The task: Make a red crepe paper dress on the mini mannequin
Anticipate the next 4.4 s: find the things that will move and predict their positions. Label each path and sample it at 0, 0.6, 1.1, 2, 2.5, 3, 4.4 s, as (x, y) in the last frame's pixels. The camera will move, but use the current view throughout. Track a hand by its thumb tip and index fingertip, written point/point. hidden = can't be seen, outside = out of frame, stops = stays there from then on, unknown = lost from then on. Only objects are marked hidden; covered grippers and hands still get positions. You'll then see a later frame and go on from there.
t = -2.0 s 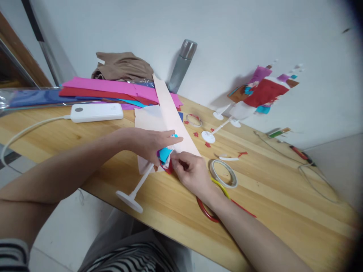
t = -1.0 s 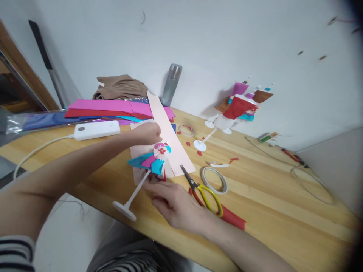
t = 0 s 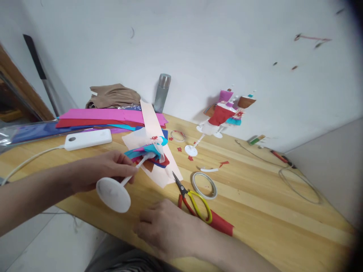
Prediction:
mini mannequin in magenta and turquoise dress: (146, 156) (126, 163) (133, 137) (191, 107) (204, 101) (198, 105) (198, 105)
pale pink crepe paper sheet: (152, 132) (152, 132) (152, 132) (152, 132) (152, 132) (147, 153) (145, 159)
scissors with red and yellow handles: (187, 196) (187, 196) (187, 196) (187, 196) (187, 196) (187, 196) (179, 213)
left hand: (142, 175)/(128, 184) (115, 182)/(105, 195) (134, 165)/(122, 172) unknown
right hand: (145, 236)/(146, 239) (166, 167)/(167, 163) (160, 175)/(161, 179) (155, 195)/(156, 191) (155, 184)/(157, 188) (166, 177)/(167, 174) (196, 192)/(169, 206)

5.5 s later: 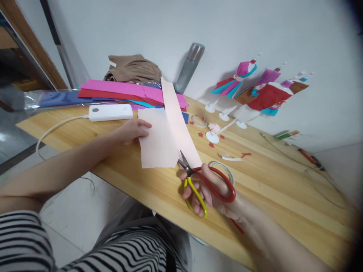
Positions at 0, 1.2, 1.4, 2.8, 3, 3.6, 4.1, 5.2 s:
pale pink crepe paper sheet: (167, 134) (166, 135) (166, 136) hidden (165, 138) (222, 152) (296, 125) (280, 105)
scissors with red and yellow handles: (196, 178) (193, 175) (193, 173) (186, 173) (190, 178) (360, 222) outside outside
right hand: (201, 163)/(184, 178) (192, 158)/(181, 174) (192, 153)/(180, 172) (195, 156)/(184, 178) (206, 167)/(191, 185) outside outside outside

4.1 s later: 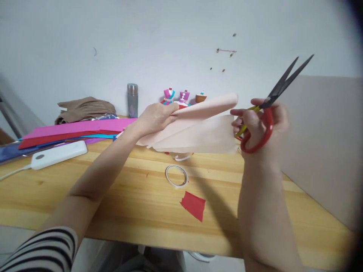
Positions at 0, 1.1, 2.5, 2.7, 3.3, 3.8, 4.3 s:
pale pink crepe paper sheet: (192, 127) (175, 118) hidden (137, 153) (140, 153) stops
scissors with red and yellow handles: (265, 107) (253, 117) (195, 162) (194, 163) (198, 164) (190, 167) (183, 165)
right hand: (242, 112)/(254, 104) (227, 125)/(232, 114) (190, 174)/(186, 168) (189, 175)/(183, 166) (192, 175)/(186, 165) (179, 177)/(178, 171) (174, 171)/(178, 168)

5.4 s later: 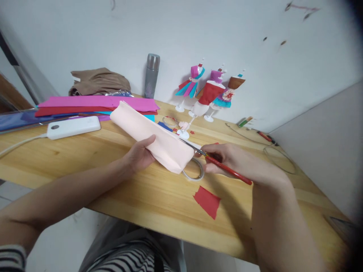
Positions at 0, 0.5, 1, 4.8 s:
pale pink crepe paper sheet: (155, 138) (155, 138) (155, 136) (150, 133)
scissors with red and yellow handles: (210, 158) (209, 158) (207, 158) (199, 159)
right hand: (197, 169)/(209, 166) (198, 168)/(207, 166) (195, 169)/(203, 166) (190, 164)/(199, 166)

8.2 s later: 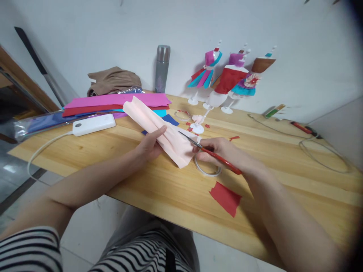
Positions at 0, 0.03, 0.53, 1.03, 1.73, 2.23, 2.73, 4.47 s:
pale pink crepe paper sheet: (162, 132) (162, 132) (161, 132) (161, 132) (161, 130) (156, 124) (162, 91) (169, 92)
scissors with red and yellow handles: (204, 150) (204, 150) (203, 149) (201, 149) (212, 151) (228, 142) (221, 128) (186, 132)
right hand: (192, 157)/(199, 159) (192, 157)/(199, 159) (189, 155)/(197, 157) (188, 155)/(199, 158) (205, 164)/(203, 161) (240, 150)/(211, 152) (224, 124)/(193, 132) (180, 125)/(174, 137)

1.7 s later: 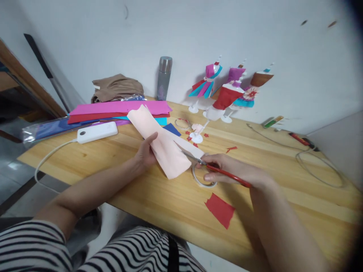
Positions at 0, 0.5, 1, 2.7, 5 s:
pale pink crepe paper sheet: (162, 142) (157, 136) (164, 108) (170, 108) (174, 113)
scissors with red and yellow handles: (209, 166) (222, 163) (216, 154) (184, 148) hidden
left hand: (160, 132)/(165, 134) (154, 128)/(162, 130) (165, 103)/(172, 103) (172, 113)/(178, 105) (179, 118)/(182, 113)
right hand: (202, 179)/(200, 174) (232, 174)/(207, 169) (218, 153)/(190, 152) (179, 143)/(174, 150) unknown

